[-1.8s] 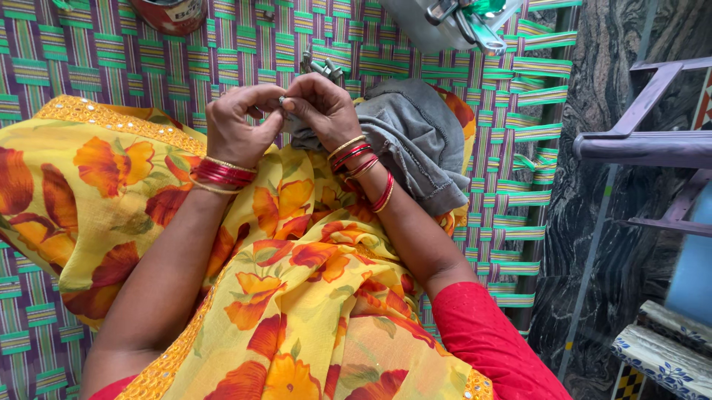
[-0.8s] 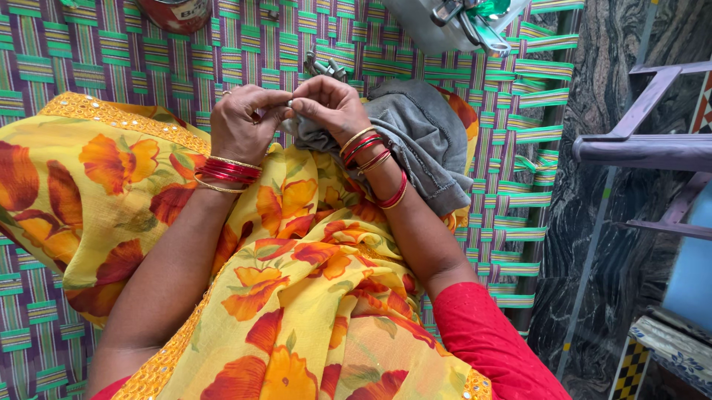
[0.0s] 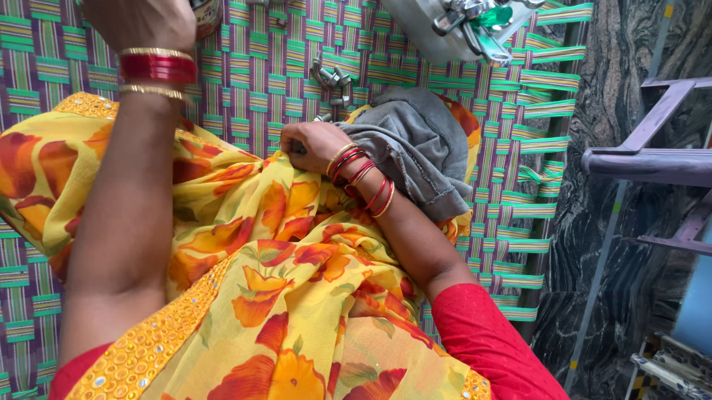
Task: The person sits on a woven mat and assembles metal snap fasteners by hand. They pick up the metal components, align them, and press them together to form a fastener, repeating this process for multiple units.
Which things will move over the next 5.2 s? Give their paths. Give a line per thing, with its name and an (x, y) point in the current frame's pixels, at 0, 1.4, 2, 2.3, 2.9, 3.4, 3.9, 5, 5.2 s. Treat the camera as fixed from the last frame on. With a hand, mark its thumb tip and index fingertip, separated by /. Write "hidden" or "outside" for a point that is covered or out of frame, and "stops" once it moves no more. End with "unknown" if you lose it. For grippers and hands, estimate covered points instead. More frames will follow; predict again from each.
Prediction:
grey cloth: (409, 147) (407, 148) (410, 152) (412, 147) (411, 143) (396, 134) (400, 133) stops
small metal bolt: hidden hidden hidden hidden (265, 112) (283, 90) (286, 93) (292, 92) (290, 97)
left hand: outside (280, 59)/(286, 62) (278, 149)/(266, 143) (285, 157)/(266, 144) (260, 109)/(255, 106) (284, 93)/(279, 86) (288, 99)/(283, 83) (288, 100)/(294, 75) (289, 103)/(296, 79)
right hand: (289, 156)/(288, 146) (290, 140)/(287, 135) (335, 75)/(343, 76) (334, 82)/(341, 70) (334, 73)/(339, 63) (305, 94)/(301, 78) (297, 100)/(293, 92) (306, 95)/(291, 99) (307, 96)/(292, 101)

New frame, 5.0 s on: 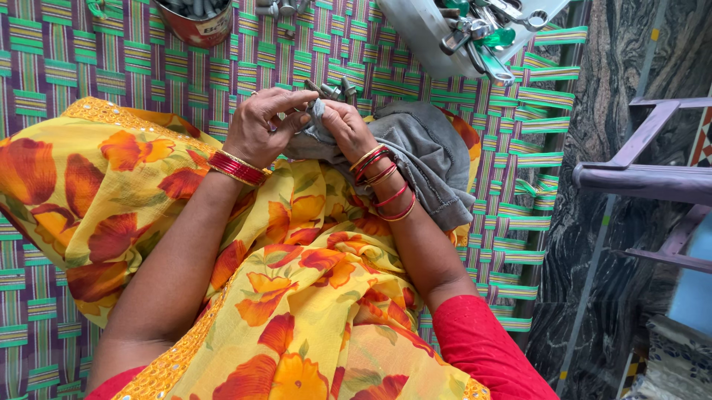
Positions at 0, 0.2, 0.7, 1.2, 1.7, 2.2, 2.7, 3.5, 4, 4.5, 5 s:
grey cloth: (412, 153) (411, 157) (413, 157) (415, 158) (416, 157) (416, 156) (410, 161) (406, 162) (406, 159) (417, 168) (421, 168)
small metal bolt: (310, 109) (307, 113) (301, 102) (301, 105) (297, 103) (298, 106) hidden hidden hidden hidden hidden
metal hex bolt: hidden hidden hidden hidden hidden hidden hidden hidden (263, 51) (292, 101) (303, 108)
left hand: (307, 117)/(315, 93) (308, 120)/(316, 97) (302, 107)/(304, 89) (305, 113)/(310, 102) (296, 109)/(290, 60) (301, 123)/(284, 66) (209, 10)/outside (264, 12)/(264, 9) (264, 65)/(261, 29) (300, 122)/(291, 76) (307, 118)/(292, 69)
right hand: (322, 111)/(306, 114) (322, 112)/(307, 115) (324, 106)/(313, 104) (314, 118)/(304, 116) (337, 97)/(329, 94) (313, 103)/(308, 100) (291, 162)/(286, 156) (273, 178)/(281, 172) (289, 113)/(287, 115) (305, 112)/(304, 104) (318, 112)/(312, 102)

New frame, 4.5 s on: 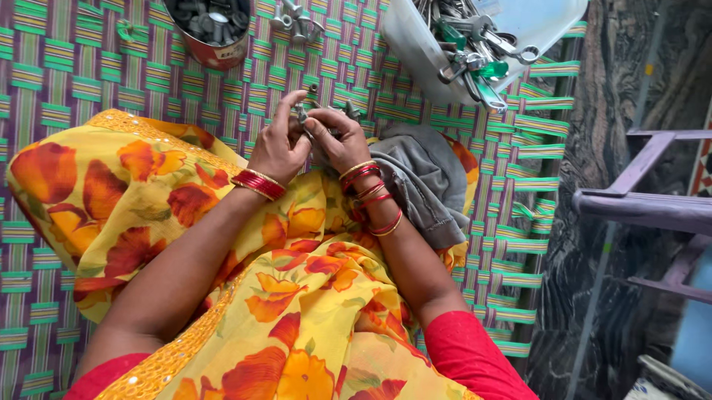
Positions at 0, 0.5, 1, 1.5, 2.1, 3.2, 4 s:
metal hex bolt: (300, 113) (310, 121) (309, 112) (297, 116) (332, 123) (319, 114) (307, 104)
left hand: (307, 132)/(301, 90) (313, 130)/(303, 85) (308, 117)/(300, 83) (300, 111)/(303, 100) (325, 124)/(326, 110) (312, 110)/(314, 112) (312, 111)/(316, 100)
right hand: (312, 124)/(311, 117) (324, 125)/(319, 116) (330, 115)/(324, 110) (309, 127)/(310, 119) (336, 113)/(324, 110) (341, 107)/(330, 106) (342, 108)/(332, 106)

